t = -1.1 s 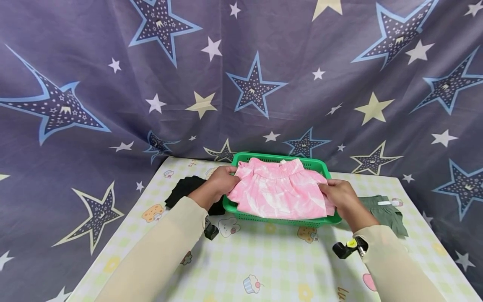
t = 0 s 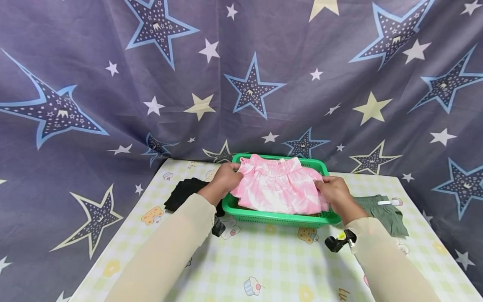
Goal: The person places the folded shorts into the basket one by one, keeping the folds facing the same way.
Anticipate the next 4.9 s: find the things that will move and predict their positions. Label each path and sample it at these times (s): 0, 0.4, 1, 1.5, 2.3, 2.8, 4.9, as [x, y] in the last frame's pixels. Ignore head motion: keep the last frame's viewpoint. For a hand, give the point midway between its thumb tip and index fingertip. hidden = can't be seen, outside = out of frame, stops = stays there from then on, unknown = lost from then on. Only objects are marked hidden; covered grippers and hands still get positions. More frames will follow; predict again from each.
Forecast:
black shorts with white drawstring: [190, 194] [190, 194] [190, 194] [190, 194] [190, 194] [200, 199] [206, 233]
left hand: [236, 169] [239, 171] [240, 175] [236, 178] [210, 169] [179, 182] [184, 217]
right hand: [309, 180] [307, 183] [307, 188] [309, 188] [317, 183] [301, 189] [259, 241]

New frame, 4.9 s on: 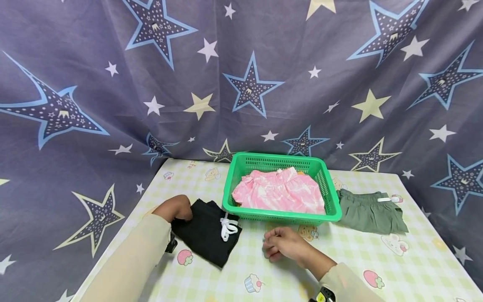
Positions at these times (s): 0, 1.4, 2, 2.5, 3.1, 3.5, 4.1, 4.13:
black shorts with white drawstring: [207, 232] [248, 247] [264, 250] [267, 252] [270, 253] [272, 253] [277, 246] [277, 245]
left hand: [184, 216] [217, 240] [229, 242] [232, 240] [232, 239] [232, 236] [235, 227] [235, 227]
right hand: [259, 239] [270, 245] [286, 249] [290, 248] [295, 248] [300, 246] [305, 239] [306, 238]

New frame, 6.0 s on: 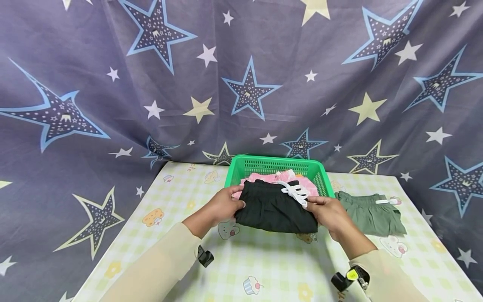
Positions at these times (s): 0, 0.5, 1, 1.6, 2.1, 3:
black shorts with white drawstring: [275, 207] [274, 201] [274, 196] [275, 191] [274, 193] [274, 196]
left hand: [240, 194] [239, 188] [239, 183] [241, 177] [242, 178] [242, 185]
right hand: [298, 201] [295, 194] [293, 189] [293, 184] [291, 187] [293, 194]

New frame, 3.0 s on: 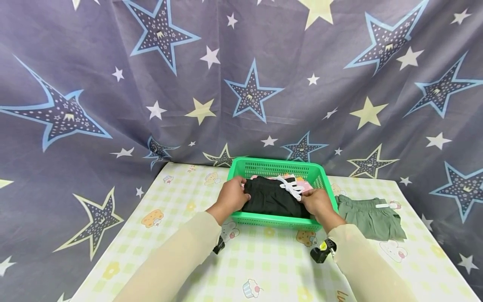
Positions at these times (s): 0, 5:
olive green shorts: [370, 219] [339, 254]
left hand: [242, 187] [244, 234]
right hand: [294, 196] [354, 241]

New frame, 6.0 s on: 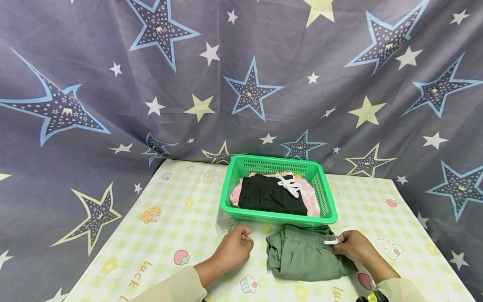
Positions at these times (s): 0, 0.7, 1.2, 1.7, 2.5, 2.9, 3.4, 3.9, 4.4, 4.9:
olive green shorts: [307, 253] [284, 254] [273, 256] [270, 255] [267, 256] [268, 256] [268, 256] [271, 255] [274, 253] [275, 247]
left hand: [245, 236] [240, 238] [235, 240] [230, 238] [224, 239] [223, 240] [229, 238] [230, 236] [230, 233] [231, 226]
right hand: [327, 247] [304, 252] [292, 251] [290, 247] [289, 246] [287, 251] [289, 248] [294, 245] [297, 243] [300, 236]

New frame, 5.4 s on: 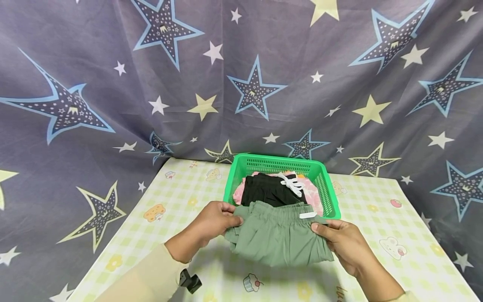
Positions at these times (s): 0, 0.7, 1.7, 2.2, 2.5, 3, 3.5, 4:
olive green shorts: [279, 235] [278, 215] [277, 193] [275, 187] [275, 188] [276, 191] stops
left hand: [234, 215] [236, 198] [238, 178] [239, 173] [240, 173] [243, 170] [261, 181] unknown
right hand: [304, 223] [302, 207] [300, 184] [303, 177] [302, 180] [303, 177] [278, 182] unknown

